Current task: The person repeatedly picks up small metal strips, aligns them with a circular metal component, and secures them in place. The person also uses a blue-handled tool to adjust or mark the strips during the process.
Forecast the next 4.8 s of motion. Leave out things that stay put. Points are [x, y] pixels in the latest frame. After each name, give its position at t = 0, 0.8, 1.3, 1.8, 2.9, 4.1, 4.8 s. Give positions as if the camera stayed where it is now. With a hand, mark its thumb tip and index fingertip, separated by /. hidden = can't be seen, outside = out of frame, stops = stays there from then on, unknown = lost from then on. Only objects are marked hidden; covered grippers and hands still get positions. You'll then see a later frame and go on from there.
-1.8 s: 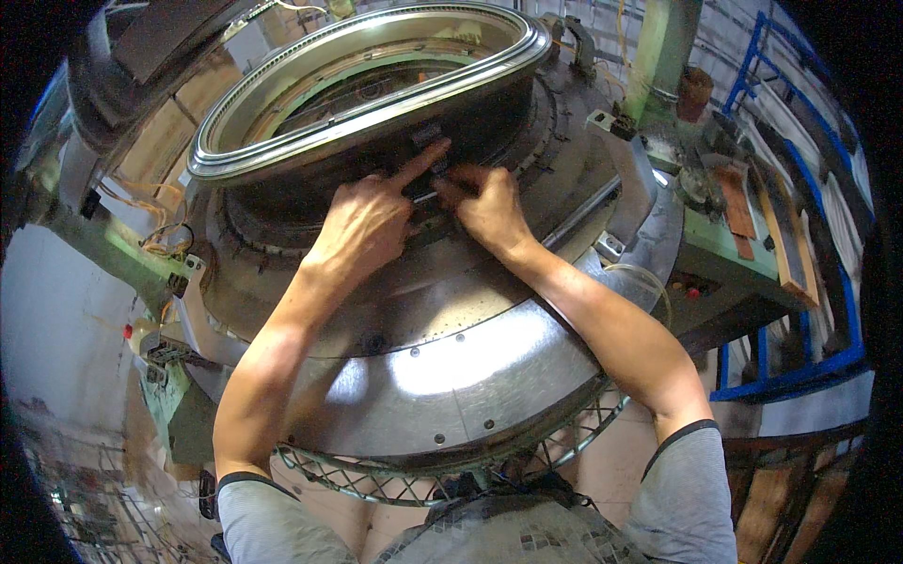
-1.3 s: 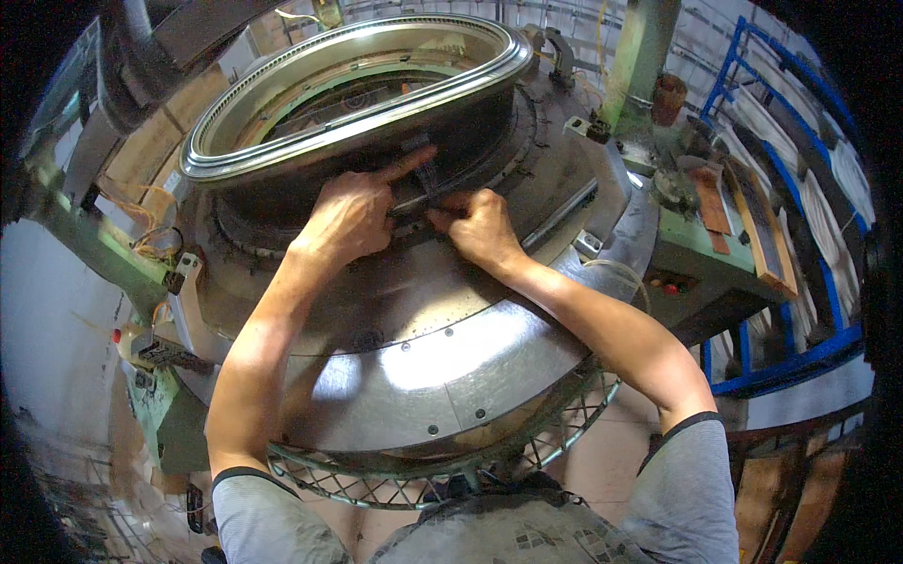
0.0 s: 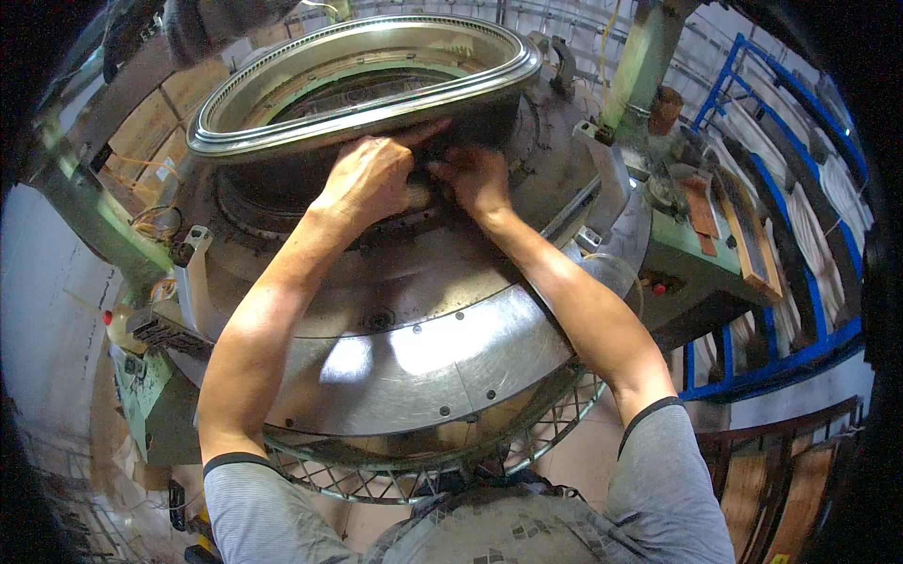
long dark metal rod: [570, 211] [570, 211] [570, 211] [570, 211] [570, 211] [570, 211] [580, 236]
left hand: [397, 183]/[437, 121] [397, 182]/[395, 180] [399, 217]/[388, 216] [395, 227]/[383, 227] [389, 230]/[382, 223] [417, 212]/[426, 167] [347, 209]/[379, 171]
right hand: [438, 156]/[449, 164] [434, 143]/[454, 142] [443, 146]/[426, 143] [445, 127]/[437, 128] [443, 164]/[448, 158] [493, 199]/[504, 192] [493, 302]/[491, 299]

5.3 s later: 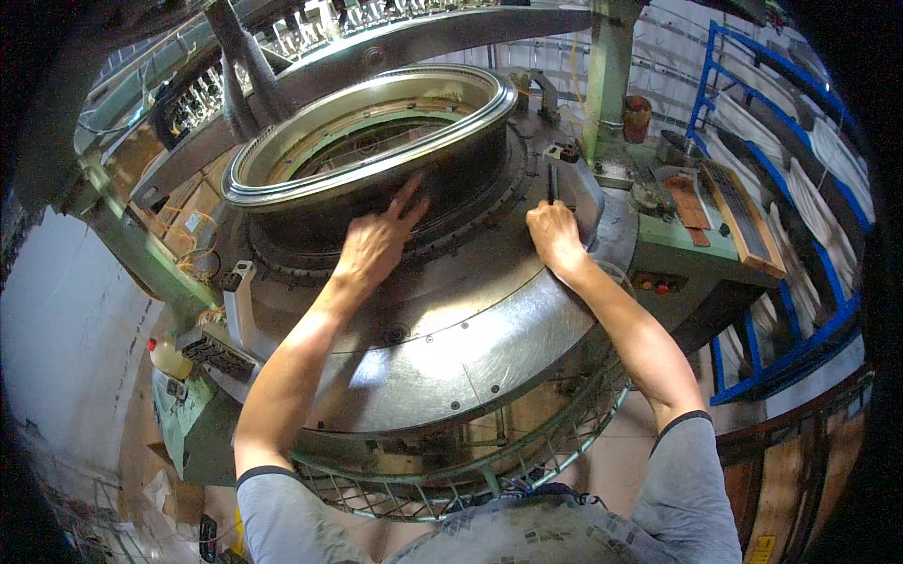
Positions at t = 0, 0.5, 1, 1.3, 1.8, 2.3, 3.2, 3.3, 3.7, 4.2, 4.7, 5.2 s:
bundle of thin silver metal strips: hidden hidden hidden hidden hidden hidden [740, 247] [745, 243] [718, 263] [679, 372] [542, 452] [477, 459]
long dark metal rod: [553, 190] [570, 184] [587, 178] [587, 178] hidden hidden hidden hidden hidden hidden hidden hidden
left hand: [391, 230]/[421, 202] [316, 260]/[345, 221] [574, 301]/[596, 255] [747, 292]/[754, 261] [755, 269]/[746, 250] [749, 271]/[741, 251] [751, 266]/[752, 246] [753, 266]/[755, 251] [736, 278]/[725, 262] [684, 379]/[672, 371] [551, 464]/[537, 448] [482, 462]/[476, 445]
right hand: [535, 220]/[536, 224] [659, 311]/[660, 304] [772, 247]/[771, 250] [763, 246]/[761, 241] [757, 256]/[757, 251] [754, 260]/[754, 252] [757, 251]/[755, 247] [762, 247]/[760, 244] [733, 292]/[727, 290] [674, 349]/[660, 332] [529, 424]/[522, 410] [466, 433]/[461, 429]

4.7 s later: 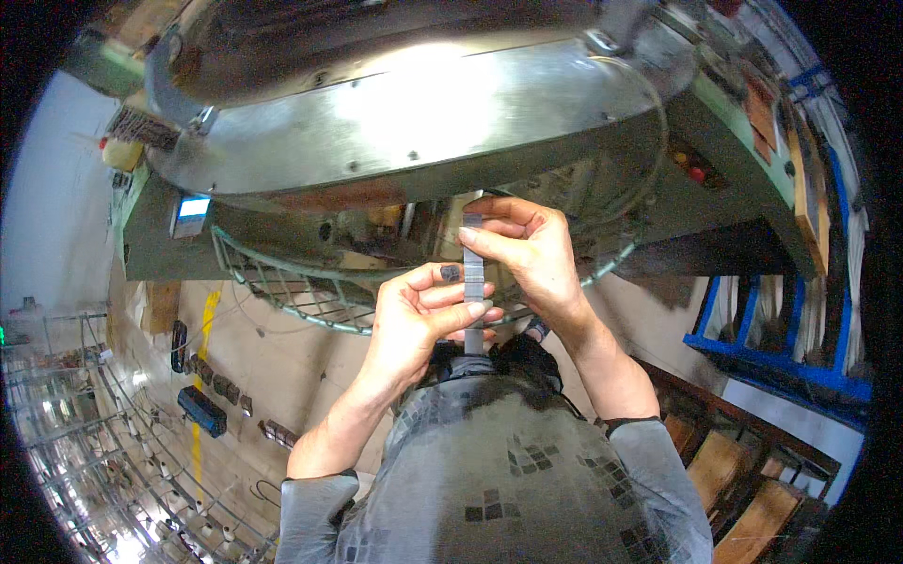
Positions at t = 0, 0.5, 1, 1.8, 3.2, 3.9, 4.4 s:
bundle of thin silver metal strips: [473, 282] [392, 265] [388, 269] [366, 301] [309, 313] [426, 340] [417, 314]
blue-handled tool: [462, 330] [462, 330] [462, 330] [448, 326] [454, 330] [474, 347] hidden
left hand: [479, 305]/[470, 275] [390, 268]/[396, 246] [383, 273]/[383, 244] [378, 309]/[355, 280] [315, 310]/[285, 293] [436, 351]/[426, 316] [421, 329]/[423, 300]
right hand: [466, 235]/[465, 216] [388, 227]/[387, 222] [431, 272]/[436, 262] [450, 338]/[459, 330] [446, 343]/[460, 334] [428, 316]/[428, 309] [419, 289]/[424, 278]

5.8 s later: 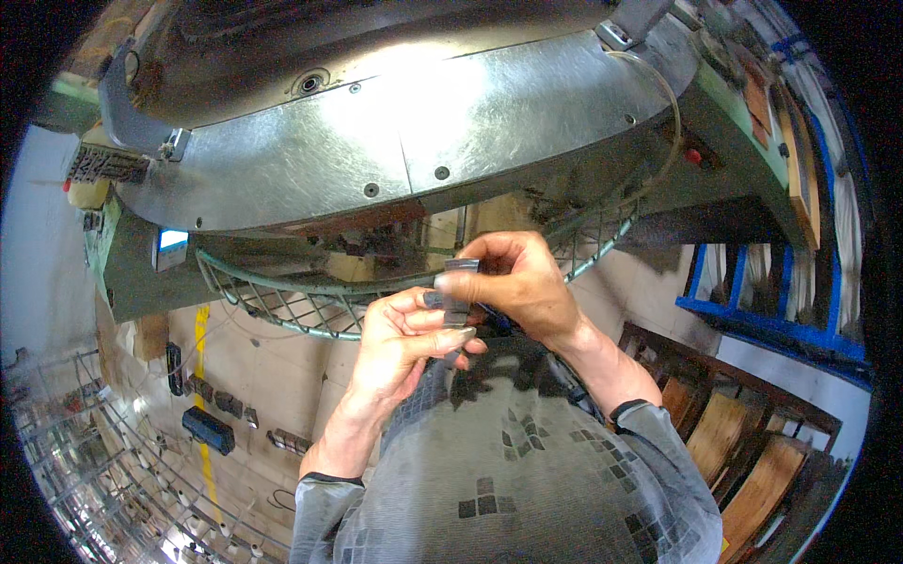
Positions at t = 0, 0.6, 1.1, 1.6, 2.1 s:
bundle of thin silver metal strips: [456, 307] [472, 322] [473, 327] [469, 322] [483, 331]
left hand: [457, 332]/[456, 301] [467, 348]/[463, 321] [469, 348]/[470, 319] [464, 343]/[463, 314] [478, 351]/[477, 325]
right hand: [451, 271]/[449, 278] [455, 287]/[459, 299] [466, 292]/[473, 299] [482, 301]/[487, 299] [468, 298]/[474, 304]

